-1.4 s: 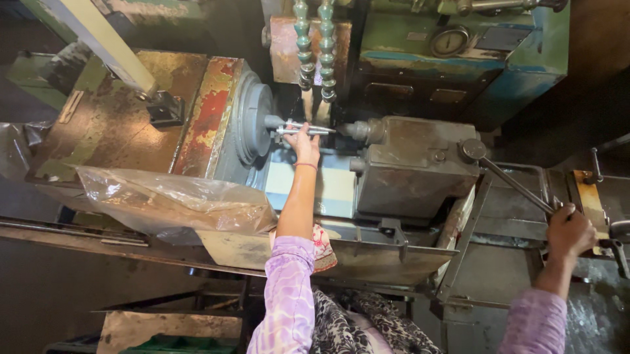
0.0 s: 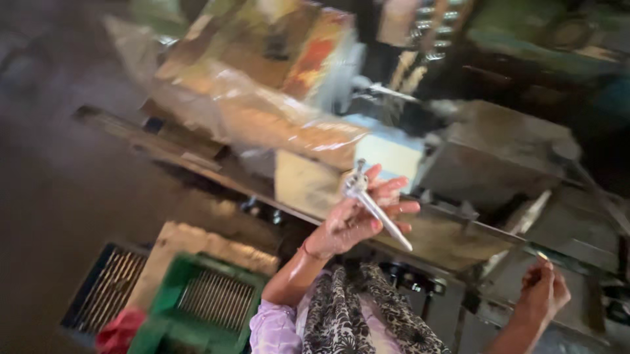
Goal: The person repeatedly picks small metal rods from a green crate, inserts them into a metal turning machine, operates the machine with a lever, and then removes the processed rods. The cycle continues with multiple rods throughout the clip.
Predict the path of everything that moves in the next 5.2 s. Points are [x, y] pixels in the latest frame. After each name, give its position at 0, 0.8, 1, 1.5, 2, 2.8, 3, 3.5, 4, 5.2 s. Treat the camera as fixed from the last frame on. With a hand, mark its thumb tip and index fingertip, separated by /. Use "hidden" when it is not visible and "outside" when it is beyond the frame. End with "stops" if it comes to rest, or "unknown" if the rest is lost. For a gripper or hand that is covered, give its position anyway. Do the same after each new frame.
steel rod: [384, 219] [179, 317] [172, 315] [186, 312] hidden hidden hidden hidden hidden hidden
metal ring clamp with screw: [356, 182] [181, 316] [174, 314] [186, 310] [158, 269] [207, 300] [211, 304] [218, 317] [215, 322] [186, 352]
small metal key wrench: [542, 257] [199, 313] [190, 308] [191, 294] [187, 266] [223, 304] [226, 308] [232, 324] [229, 329] [211, 323]
left hand: [380, 223]/[379, 165] [191, 302]/[190, 309] [184, 298]/[186, 314] [187, 286]/[186, 307] [209, 309]/[210, 309] [204, 326]/[209, 327] [161, 341]/[161, 335] outside outside outside
right hand: [547, 262]/[538, 263] [199, 305]/[204, 316] [190, 296]/[189, 305] [187, 287]/[185, 292] [174, 268]/[177, 262] [215, 306]/[221, 299] [217, 310]/[224, 303] [225, 325]/[231, 317] [221, 330]/[227, 322] [220, 309]/[220, 333]

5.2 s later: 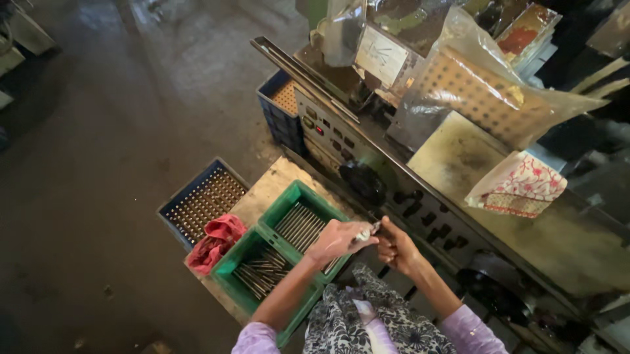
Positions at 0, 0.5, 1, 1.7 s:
metal ring clamp with screw: [365, 234] [360, 212] [372, 220] [411, 230]
steel rod: [358, 238] [357, 212] [369, 221] [408, 231]
small metal key wrench: [377, 226] [383, 219] [395, 228] [445, 245]
left hand: [375, 241]/[370, 227] [377, 211]/[370, 210] [390, 219]/[382, 216] [432, 230]/[423, 232]
right hand: [388, 218]/[384, 236] [382, 218]/[382, 215] [394, 231]/[391, 230] [443, 259]/[458, 262]

